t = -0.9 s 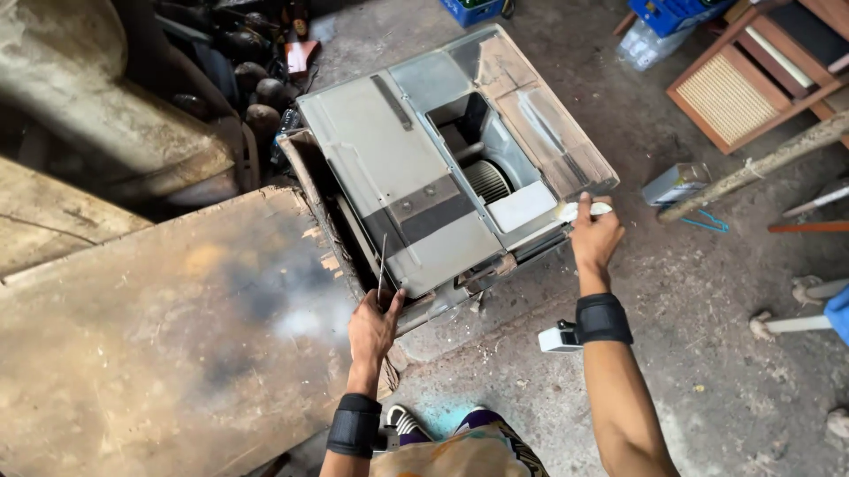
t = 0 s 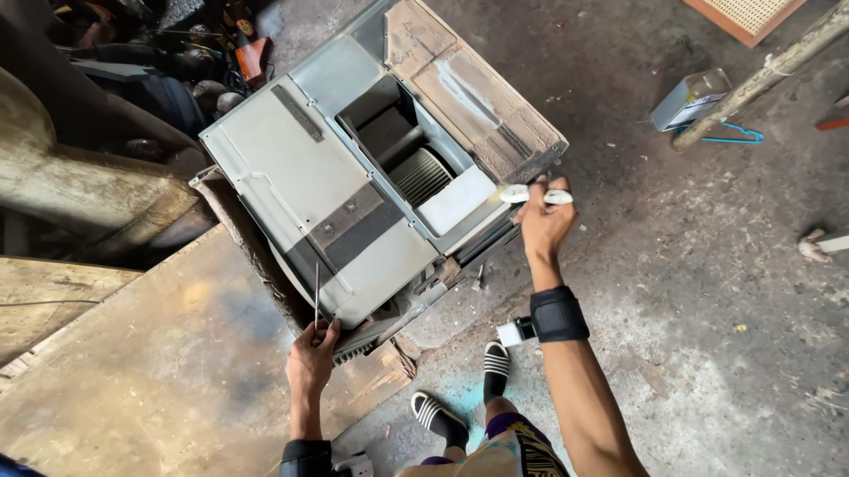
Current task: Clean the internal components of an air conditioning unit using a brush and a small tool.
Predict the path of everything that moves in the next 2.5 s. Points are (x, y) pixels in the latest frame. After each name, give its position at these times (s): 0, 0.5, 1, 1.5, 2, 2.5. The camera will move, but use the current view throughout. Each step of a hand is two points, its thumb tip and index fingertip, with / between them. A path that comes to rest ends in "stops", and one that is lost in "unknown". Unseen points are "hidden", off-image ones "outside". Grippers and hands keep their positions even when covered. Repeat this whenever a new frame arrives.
white-handled paintbrush: (533, 195) (510, 211) (536, 182) (487, 215) (541, 177) (498, 208)
thin metal screwdriver: (317, 299) (310, 293) (297, 288) stops
left hand: (337, 321)/(331, 327) (332, 314)/(323, 316) (325, 311)/(313, 311) (322, 310)/(309, 311) stops
right hand: (535, 182)/(534, 196) (512, 203)/(518, 215) (546, 191)/(540, 181) (502, 220)/(497, 215) (550, 183)/(542, 178) (514, 216)/(505, 215)

